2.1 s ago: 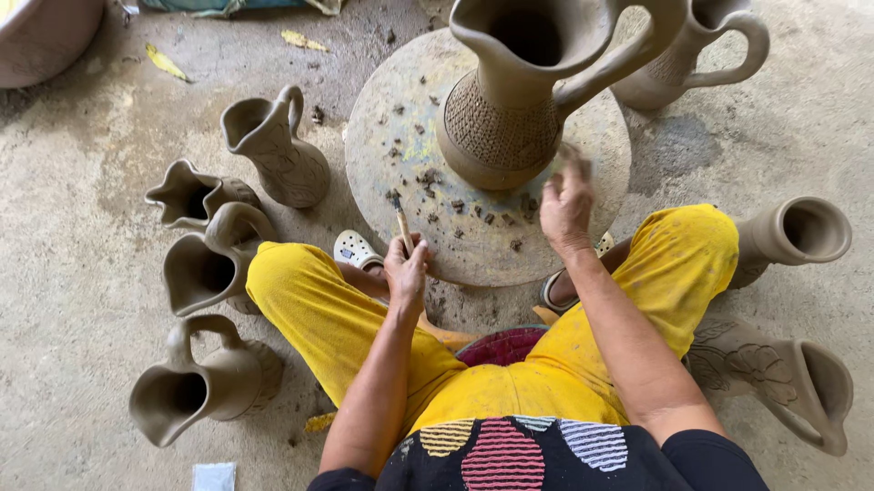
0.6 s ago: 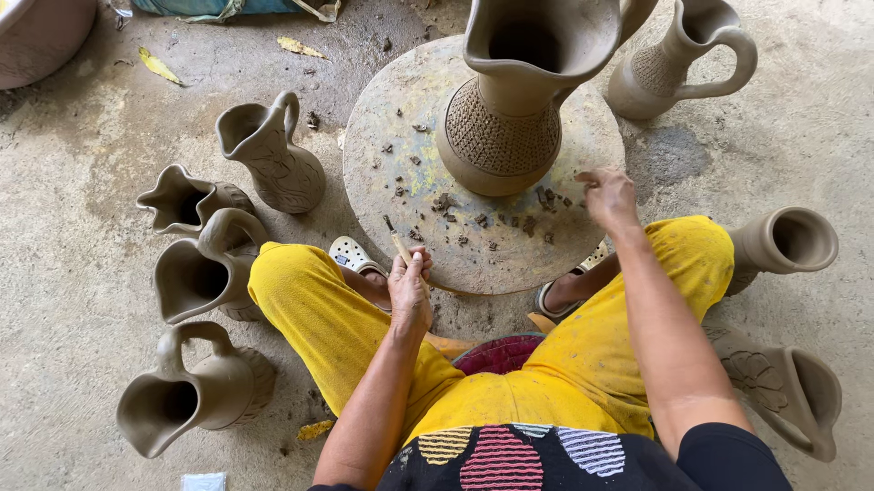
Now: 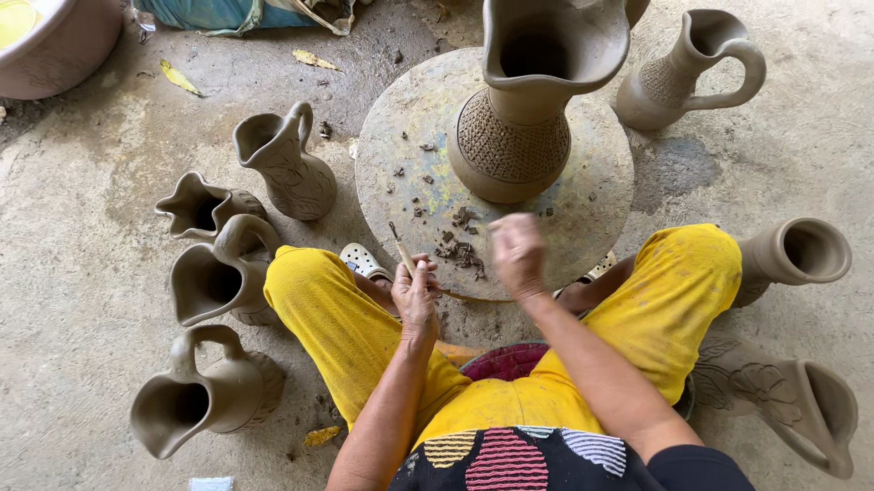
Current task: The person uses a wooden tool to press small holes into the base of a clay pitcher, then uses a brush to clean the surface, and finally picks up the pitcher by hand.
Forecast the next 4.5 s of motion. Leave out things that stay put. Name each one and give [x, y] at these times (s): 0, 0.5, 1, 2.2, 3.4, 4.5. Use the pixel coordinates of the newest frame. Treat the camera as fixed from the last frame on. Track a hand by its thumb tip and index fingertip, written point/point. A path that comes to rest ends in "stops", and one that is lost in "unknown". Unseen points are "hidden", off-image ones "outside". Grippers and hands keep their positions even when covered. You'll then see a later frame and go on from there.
wooden-handled brush tool: [403, 251] [399, 245] [533, 252] [573, 197] [580, 185] [587, 184]
bunch of clay scraps: [460, 245] [465, 246] [465, 246] [463, 223] [476, 223] [489, 236]
left hand: [422, 264]/[424, 260] [418, 257]/[419, 252] [510, 269]/[504, 237] [502, 291]/[490, 241] [492, 252]/[440, 198] [445, 119]/[458, 100]
right hand: [504, 231]/[498, 234] [507, 239]/[523, 208] [510, 277]/[492, 281] [552, 218]/[557, 210] [585, 221]/[574, 210] [594, 210]/[583, 203]

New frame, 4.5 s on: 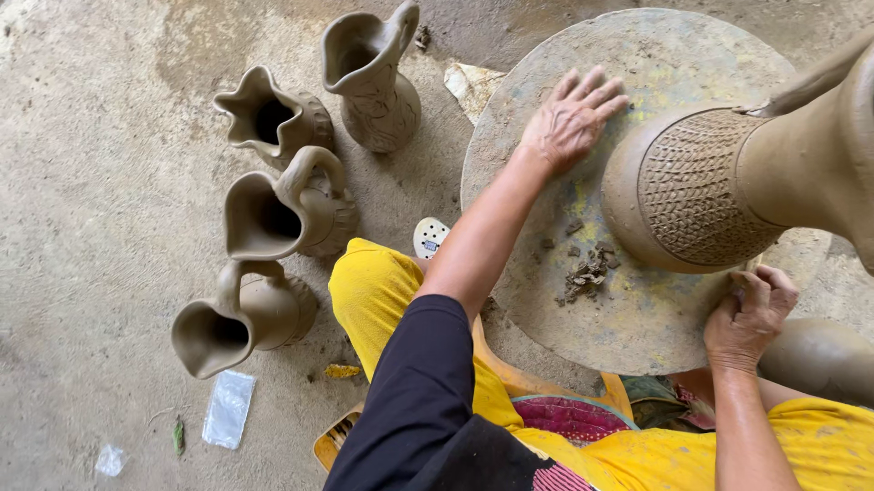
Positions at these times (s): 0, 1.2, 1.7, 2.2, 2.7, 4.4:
wooden-handled brush tool: [752, 265] [734, 255] [748, 256] [756, 265] [760, 266] hidden
bunch of clay scraps: [589, 271] [588, 233] [615, 235] [604, 232] hidden [374, 335]
left hand: [600, 117]/[628, 92] [626, 314]/[588, 239] [647, 274]/[611, 228] [634, 270]/[612, 233] [613, 299]/[618, 266] [348, 345]/[353, 347]
right hand: [744, 299]/[735, 287] [716, 293]/[713, 285] [727, 294]/[723, 287] [734, 297]/[729, 291] [737, 304]/[733, 295] [715, 283]/[708, 274]

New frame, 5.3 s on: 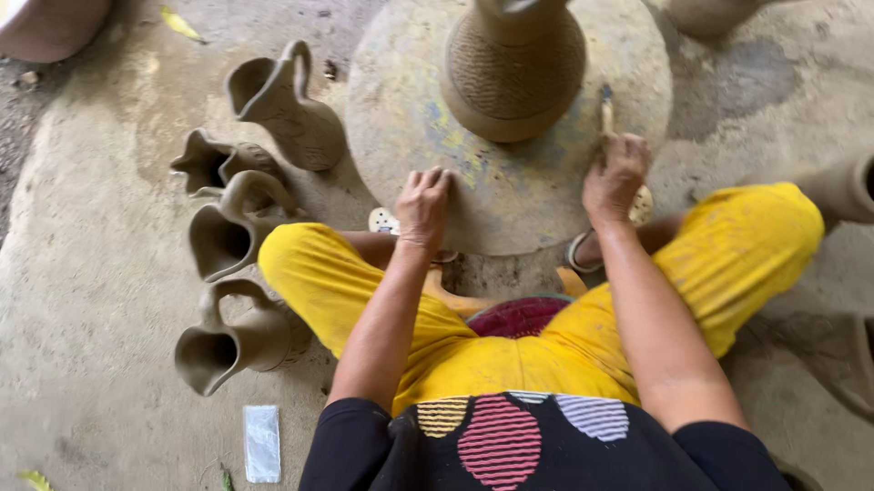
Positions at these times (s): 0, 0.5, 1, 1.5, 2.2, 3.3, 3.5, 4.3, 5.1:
wooden-handled brush tool: [608, 117] [659, 121] [651, 123] [579, 194] [481, 248] [447, 268] [456, 268] [471, 264] [478, 283]
left hand: [436, 192]/[448, 172] [447, 240]/[458, 219] [450, 246]/[449, 220] [468, 236]/[473, 215] [440, 246]/[444, 246] [397, 247]/[399, 244] [398, 244]/[402, 240] [420, 253]/[421, 242] [430, 255]/[442, 260]
right hand: [604, 156]/[604, 141] [622, 154]/[625, 137] [597, 150]/[598, 151] [526, 222]/[545, 199] [470, 272]/[477, 252] [456, 294]/[456, 276] [459, 293]/[463, 278] [477, 279]/[479, 265] [502, 303]/[498, 288]

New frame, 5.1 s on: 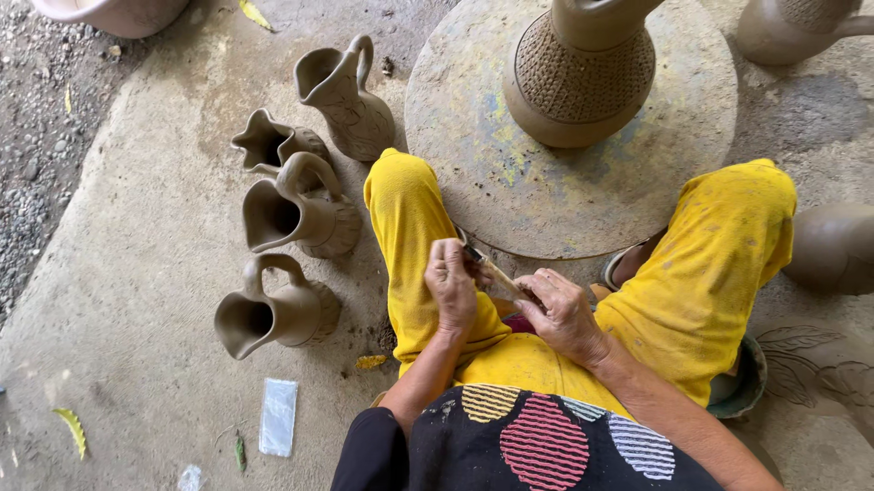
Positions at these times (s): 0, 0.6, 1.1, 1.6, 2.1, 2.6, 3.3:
large textured clay pitcher: [587, 49] [587, 49] [587, 49] [587, 49] [555, 30] [572, 3] outside
wooden-handled brush tool: [500, 276] [593, 163] [579, 164] [586, 151] stops
left hand: [453, 243]/[465, 249] [503, 208]/[495, 215] [489, 202]/[493, 197] [458, 132]/[460, 125] [456, 75]/[459, 74] [487, 60]/[489, 59] outside
right hand: [520, 300]/[519, 284] [574, 196]/[589, 176] [572, 183]/[589, 169] [586, 130]/[588, 134] [611, 69]/[599, 82] [613, 58]/[596, 64] outside

